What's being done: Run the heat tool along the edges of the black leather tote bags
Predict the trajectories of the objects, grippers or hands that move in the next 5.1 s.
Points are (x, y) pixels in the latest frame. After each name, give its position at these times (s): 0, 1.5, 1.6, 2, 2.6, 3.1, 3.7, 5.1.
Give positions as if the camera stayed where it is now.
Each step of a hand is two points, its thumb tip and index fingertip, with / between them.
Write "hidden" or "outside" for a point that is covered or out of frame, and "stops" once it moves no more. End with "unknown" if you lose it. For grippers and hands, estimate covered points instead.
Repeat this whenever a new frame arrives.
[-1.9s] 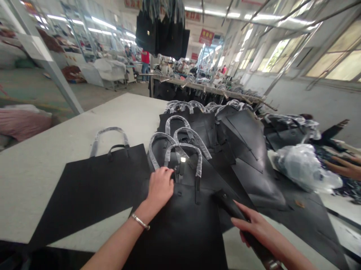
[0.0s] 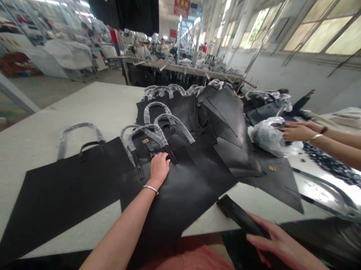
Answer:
black handheld heat tool: (245, 223) hidden (229, 205) (213, 212) (202, 225) (193, 234) (199, 230) (198, 212)
black leather tote panel with handle: (172, 197) (182, 195) (183, 202) (179, 208) (180, 237) (177, 255) (179, 251) (185, 231)
left hand: (168, 160)/(168, 156) (160, 160)/(157, 164) (157, 166)/(156, 167) (147, 175)/(153, 174) (154, 206)/(158, 207) (164, 226)/(172, 222) (173, 218)/(179, 214) (180, 221)/(182, 210)

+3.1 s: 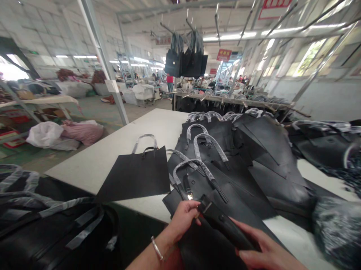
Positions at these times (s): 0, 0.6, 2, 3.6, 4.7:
black handheld heat tool: (226, 227) (231, 224) (231, 215) (261, 209) (230, 193)
black leather tote panel with handle: (210, 240) (212, 237) (217, 230) (203, 210) (201, 215)
left hand: (201, 213)/(207, 214) (208, 210)/(213, 211) (212, 220)/(215, 212) (174, 162)/(173, 160) (197, 199)/(193, 175)
right hand: (241, 256)/(226, 220) (242, 237)/(226, 213) (234, 226)/(229, 207) (263, 216)/(262, 205) (224, 191)/(225, 181)

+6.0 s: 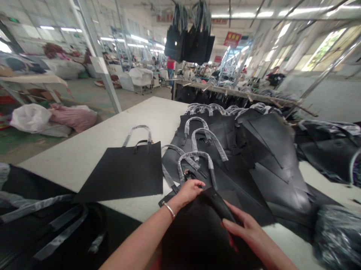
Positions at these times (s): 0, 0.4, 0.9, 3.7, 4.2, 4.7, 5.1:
black handheld heat tool: (226, 216) (229, 211) (210, 237) hidden (219, 213) (210, 204) (211, 206)
black leather tote panel with handle: (197, 234) (199, 235) (202, 231) (127, 184) stops
black leather tote panel with handle: hidden hidden hidden (201, 214) (201, 221) stops
left hand: (205, 192)/(207, 188) (193, 186)/(198, 184) (181, 199)/(175, 199) (120, 162)/(118, 155) (196, 190)/(196, 187) (197, 193)/(199, 188) (204, 201)/(199, 185)
right hand: (226, 221)/(223, 203) (226, 217)/(226, 200) (213, 253)/(205, 222) unknown

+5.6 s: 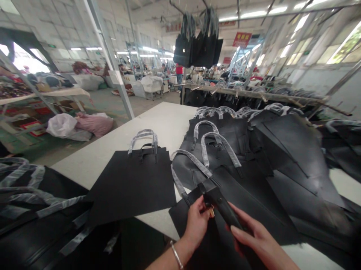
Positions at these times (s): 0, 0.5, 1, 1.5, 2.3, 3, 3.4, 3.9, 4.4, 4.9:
black handheld heat tool: (227, 214) (226, 224) (226, 221) (226, 218) (233, 205) (206, 221) (202, 220) (187, 227) (199, 210) (238, 204)
black leather tote panel with handle: (217, 236) (212, 239) (213, 240) (212, 237) (223, 230) (229, 223) (232, 222) (232, 224) (231, 226) (222, 231)
left hand: (217, 211)/(215, 197) (199, 202)/(200, 206) (202, 206)/(204, 214) (203, 210)/(205, 205) (206, 227)/(211, 217) (211, 256)/(210, 245) (212, 256)/(210, 245) unknown
right hand: (233, 226)/(227, 204) (232, 240)/(225, 214) (233, 235)/(221, 210) (228, 223)/(224, 207) (225, 199)/(225, 188) (208, 222)/(204, 212) (203, 223)/(201, 212) (190, 233)/(186, 216) (195, 213)/(194, 197) (225, 191)/(225, 191)

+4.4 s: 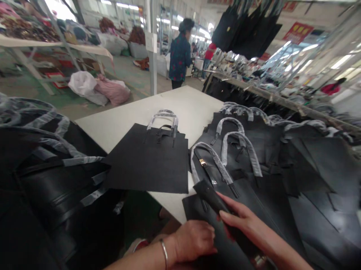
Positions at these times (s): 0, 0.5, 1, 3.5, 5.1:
black handheld heat tool: (220, 208) (260, 214) (275, 224) outside hidden
black leather tote panel with handle: (237, 229) (228, 230) (229, 231) (254, 226) (226, 229)
left hand: (218, 256)/(210, 247) (214, 204)/(214, 190) (209, 197)/(217, 192) (263, 234)/(244, 214) (260, 245)/(265, 230)
right hand: (219, 210)/(213, 192) (248, 198)/(245, 196) (263, 206)/(256, 196) outside unknown

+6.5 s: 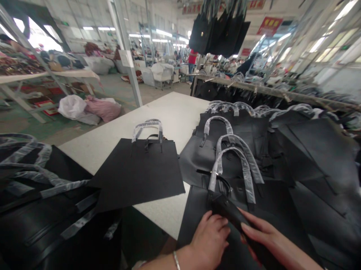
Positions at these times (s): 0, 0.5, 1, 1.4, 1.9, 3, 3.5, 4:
black handheld heat tool: (237, 221) (229, 215) (207, 212) (211, 198) (217, 214) (207, 210) (232, 213) (325, 245)
black leather tote panel with handle: (231, 232) (237, 231) (232, 227) (230, 223) (236, 225) (226, 219) (224, 235) (234, 222)
left hand: (234, 246)/(234, 233) (200, 211)/(204, 208) (187, 211)/(179, 194) (188, 210)/(179, 191) (190, 189)/(192, 187) (199, 198)/(196, 188) (208, 212)/(206, 204) (242, 171)/(239, 159)
right hand: (240, 224)/(233, 209) (230, 219)/(225, 201) (203, 206)/(199, 196) (202, 192)/(204, 181) (212, 209)/(211, 194) (210, 214)/(206, 198) (227, 213)/(221, 190) (332, 269)/(326, 235)

